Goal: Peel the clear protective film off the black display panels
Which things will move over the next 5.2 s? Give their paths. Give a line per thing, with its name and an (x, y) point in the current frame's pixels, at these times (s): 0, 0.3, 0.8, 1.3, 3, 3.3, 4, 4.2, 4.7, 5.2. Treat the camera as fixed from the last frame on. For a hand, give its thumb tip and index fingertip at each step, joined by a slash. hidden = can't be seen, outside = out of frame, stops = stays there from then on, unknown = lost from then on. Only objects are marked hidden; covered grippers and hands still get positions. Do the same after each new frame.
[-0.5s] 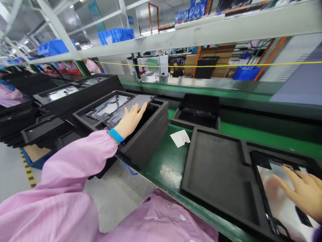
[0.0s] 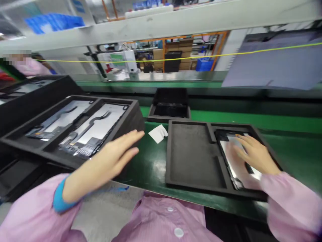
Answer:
black display panel with clear film: (241, 160) (242, 163) (277, 139) (202, 157) (201, 164) (196, 158) (187, 167) (197, 159) (201, 156) (217, 156)
left hand: (137, 149)/(143, 131) (185, 176)/(193, 166) (203, 161)/(218, 172) (188, 160)/(178, 137) (180, 185)/(166, 137) (174, 179)/(160, 137) (164, 168)/(157, 138) (161, 142)/(160, 132) (158, 139)/(159, 133) unknown
right hand: (235, 146)/(233, 141) (216, 134)/(218, 131) (227, 125)/(238, 135) (233, 147)/(229, 150) unknown

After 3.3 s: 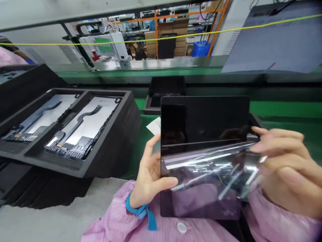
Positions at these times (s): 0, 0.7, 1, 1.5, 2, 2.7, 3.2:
black display panel with clear film: (204, 157) (191, 165) (204, 157) (207, 153) (231, 154) (204, 116) (196, 142)
black display panel with clear film: (250, 163) (250, 163) (250, 163) (250, 163) (250, 163) (250, 163) (245, 152)
left hand: (179, 180)/(160, 135) (166, 168)/(155, 133) (160, 139)/(159, 127) (157, 135)/(158, 127) unknown
right hand: (269, 168)/(253, 174) (227, 221)/(220, 212) (212, 137)/(227, 146) (223, 108)/(232, 125) (242, 106)/(249, 121) (233, 108)/(226, 108) (215, 121)/(219, 120)

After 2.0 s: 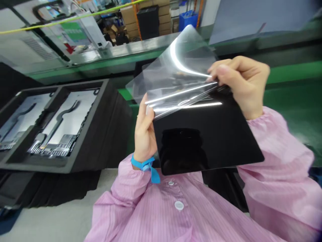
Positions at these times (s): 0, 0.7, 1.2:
black display panel with clear film: (201, 121) (181, 91) (185, 122)
black display panel with clear film: (226, 100) (226, 100) (232, 122)
right hand: (215, 69)/(224, 85) (218, 80)/(212, 81) (204, 99)/(208, 97)

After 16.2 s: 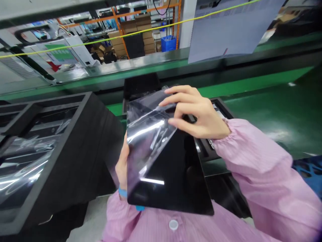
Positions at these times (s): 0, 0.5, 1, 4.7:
black display panel with clear film: (166, 155) (166, 150) (209, 163) hidden
right hand: (170, 122)/(180, 127) (174, 103)/(185, 112) (213, 108)/(214, 121) (171, 114)/(171, 113)

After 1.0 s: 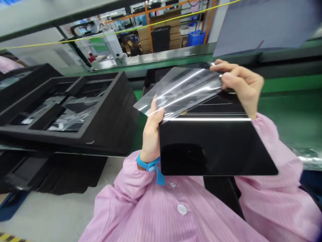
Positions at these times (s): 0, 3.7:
black display panel with clear film: (211, 124) outside
left hand: (160, 109)/(159, 97) outside
right hand: (223, 78)/(223, 89) (185, 102)/(186, 102)

